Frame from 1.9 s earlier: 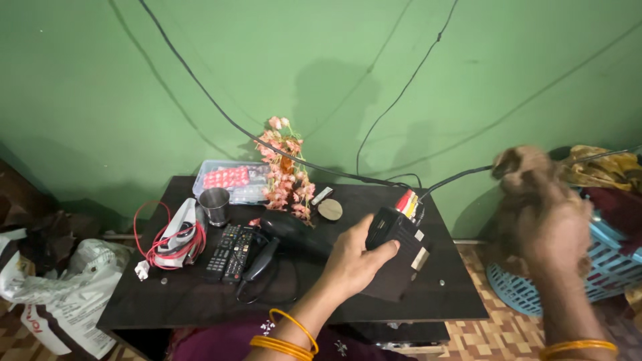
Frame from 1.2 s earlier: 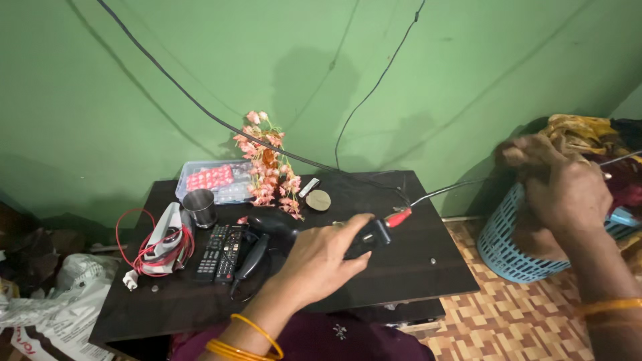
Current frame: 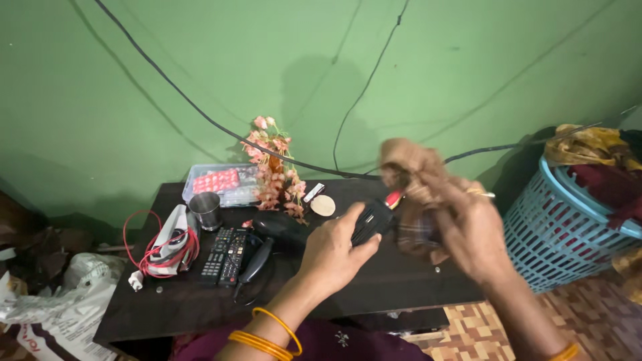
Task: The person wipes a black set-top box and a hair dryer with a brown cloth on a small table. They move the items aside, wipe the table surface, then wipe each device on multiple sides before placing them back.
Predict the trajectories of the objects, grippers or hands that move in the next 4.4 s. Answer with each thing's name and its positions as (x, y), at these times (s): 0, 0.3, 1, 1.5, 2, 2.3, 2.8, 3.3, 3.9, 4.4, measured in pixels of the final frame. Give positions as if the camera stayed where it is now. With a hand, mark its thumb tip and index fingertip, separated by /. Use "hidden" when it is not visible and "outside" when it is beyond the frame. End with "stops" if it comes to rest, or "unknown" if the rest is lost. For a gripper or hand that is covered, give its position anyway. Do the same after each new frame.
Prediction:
black set-top box: (371, 223) (362, 211) (375, 223) (377, 220) (375, 210) (373, 215) (443, 199) (407, 214) (407, 226) (418, 222)
brown cloth: (416, 191) (388, 184) (425, 205) (383, 188) (398, 203) (404, 207) (453, 272) (542, 213) (477, 212) (392, 199)
left hand: (380, 237)/(366, 213) (375, 222)/(365, 203) (359, 203)/(360, 194) (355, 189)/(363, 189) (353, 182)/(360, 182) (360, 180)/(370, 182) (384, 214)/(378, 215) (373, 201)/(364, 195) (381, 202)/(371, 195) (353, 192)/(386, 191)
right hand: (441, 210)/(424, 174) (417, 234)/(404, 193) (420, 229)/(423, 201) (371, 224)/(369, 193) (398, 263)/(394, 225) (402, 256)/(402, 216) (475, 217)/(474, 211) (566, 211)/(576, 195) (467, 221)/(492, 207) (375, 246)/(376, 216)

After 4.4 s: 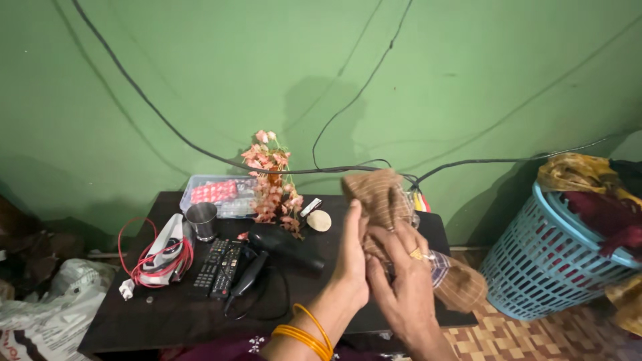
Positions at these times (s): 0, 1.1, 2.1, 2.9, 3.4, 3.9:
black set-top box: (416, 239) (394, 227) (390, 251) (380, 255) (377, 268) (372, 284)
brown cloth: (391, 216) (415, 269) (410, 232) (411, 249) (442, 264) (436, 271)
left hand: (354, 206)/(386, 207) (347, 202)/(356, 206) (410, 257)/(394, 244) (392, 255)/(384, 242) (364, 249)/(365, 233) (352, 260)/(356, 243)
right hand: (373, 260)/(375, 231) (452, 298)/(440, 278) (430, 267)/(422, 233) (434, 286)/(422, 261) (456, 280)/(447, 256) (451, 253)/(451, 230)

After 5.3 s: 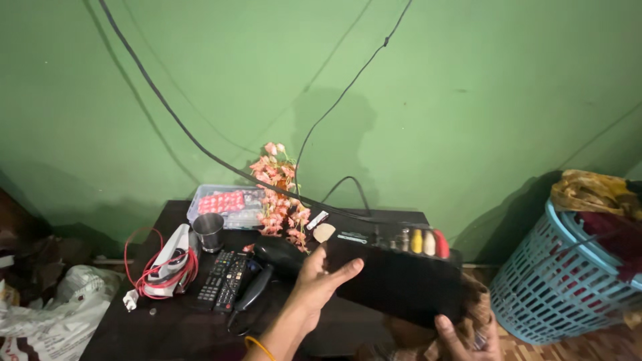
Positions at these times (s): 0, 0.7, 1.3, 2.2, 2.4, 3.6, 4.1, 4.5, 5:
black set-top box: (396, 278) (425, 262) (411, 302) (400, 320) (400, 316) (396, 283) (384, 275) (382, 278) (379, 268)
brown cloth: (463, 319) (388, 319) (528, 296) (409, 269) (429, 285) (445, 275) (464, 265) (452, 264) (444, 266)
left hand: (361, 264)/(342, 243) (392, 269)/(376, 243) (373, 293)/(381, 277) (366, 304)/(380, 290) (362, 297)/(373, 278) (368, 273)/(355, 252) (358, 251)/(350, 244) (363, 255)/(353, 248) (352, 247)/(343, 244)
right hand: (443, 320)/(469, 289) (415, 291)/(390, 283) (569, 300)/(546, 262) (421, 285)/(411, 286) (436, 287)/(426, 273) (469, 271)/(464, 256) (478, 272)/(482, 257) (438, 272)/(443, 250) (419, 282)/(424, 259)

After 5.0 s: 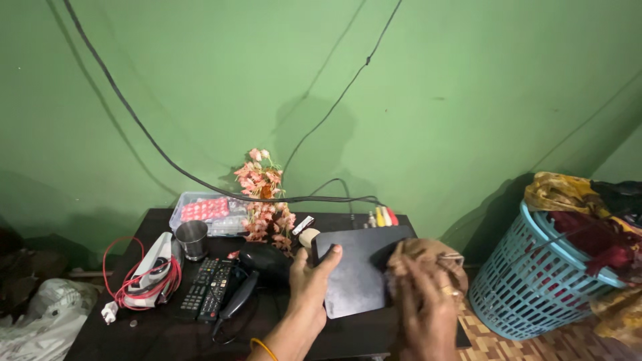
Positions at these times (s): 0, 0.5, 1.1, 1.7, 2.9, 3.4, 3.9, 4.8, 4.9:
black set-top box: (365, 269) (359, 261) (368, 277) (357, 310) (347, 343) (349, 343) (333, 320) stops
brown cloth: (426, 266) (406, 263) (423, 263) (392, 305) (359, 306) (361, 308) (368, 336) (356, 328) (353, 327)
left hand: (338, 249)/(329, 247) (332, 249)/(324, 248) (342, 263)/(343, 263) (347, 290)/(331, 287) (339, 340)/(337, 320) (339, 340)/(336, 310) (338, 322)/(319, 293) (336, 339)/(325, 300) (332, 338)/(323, 300)
right hand: (404, 282)/(408, 259) (393, 283)/(393, 261) (418, 271)/(420, 258) (376, 303)/(383, 282) (358, 323)/(351, 302) (365, 323)/(357, 303) (386, 323)/(376, 302) (362, 296)/(353, 275) (362, 304)/(352, 282)

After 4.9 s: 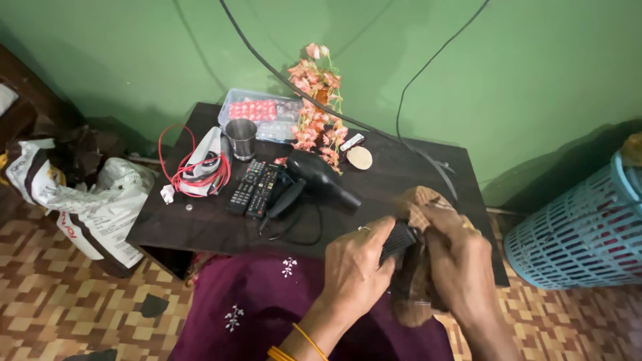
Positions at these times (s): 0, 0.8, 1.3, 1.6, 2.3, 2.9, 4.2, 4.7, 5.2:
black set-top box: (399, 244) (390, 234) (390, 230) (399, 234) (410, 265) (411, 273) (399, 238) (383, 235) (380, 265)
brown cloth: (419, 251) (452, 253) (441, 244) (465, 262) (470, 261) (498, 283) (428, 258) (424, 244) (420, 264)
left hand: (393, 256)/(391, 218) (397, 239)/(381, 210) (400, 239)/(383, 208) (398, 244)/(385, 210) (416, 285)/(412, 242) (392, 270)/(393, 236) (406, 237)/(387, 215) (384, 221)/(367, 214) (373, 239)/(363, 238)
right hand: (433, 231)/(426, 206) (480, 254)/(475, 225) (454, 254)/(444, 225) (500, 245)/(493, 228) (492, 267)/(472, 259) (497, 268)/(477, 256) (440, 240)/(440, 221) (417, 247)/(428, 213) (403, 274)/(411, 237)

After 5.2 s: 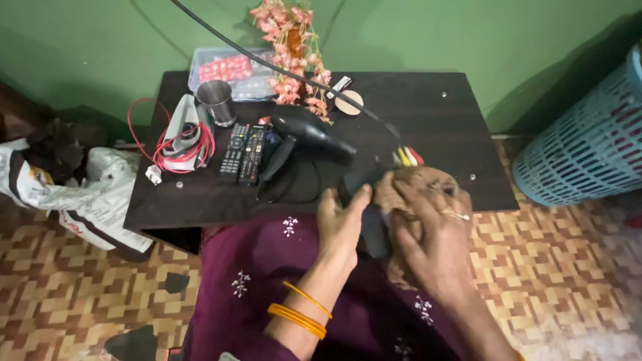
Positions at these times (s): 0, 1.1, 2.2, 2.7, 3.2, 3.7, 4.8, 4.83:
black set-top box: (376, 213) (404, 207) (403, 173) (413, 184) (413, 163) (400, 166) (384, 174) (385, 173)
brown cloth: (416, 206) (453, 187) (415, 230) (420, 183) (416, 188) (412, 180) (437, 201) (438, 201)
left hand: (365, 187)/(356, 188) (376, 198)/(381, 201) (405, 167)/(382, 155) (399, 182)/(399, 171) (399, 177)/(399, 140) (386, 174)/(395, 150) (404, 195)/(415, 192) (403, 194)/(417, 190)
right hand: (399, 219)/(404, 178) (441, 223)/(441, 186) (433, 190)/(444, 164) (424, 165)/(428, 142) (424, 142)/(432, 129) (418, 135)/(415, 110) (395, 156)/(378, 141) (400, 154)/(383, 139)

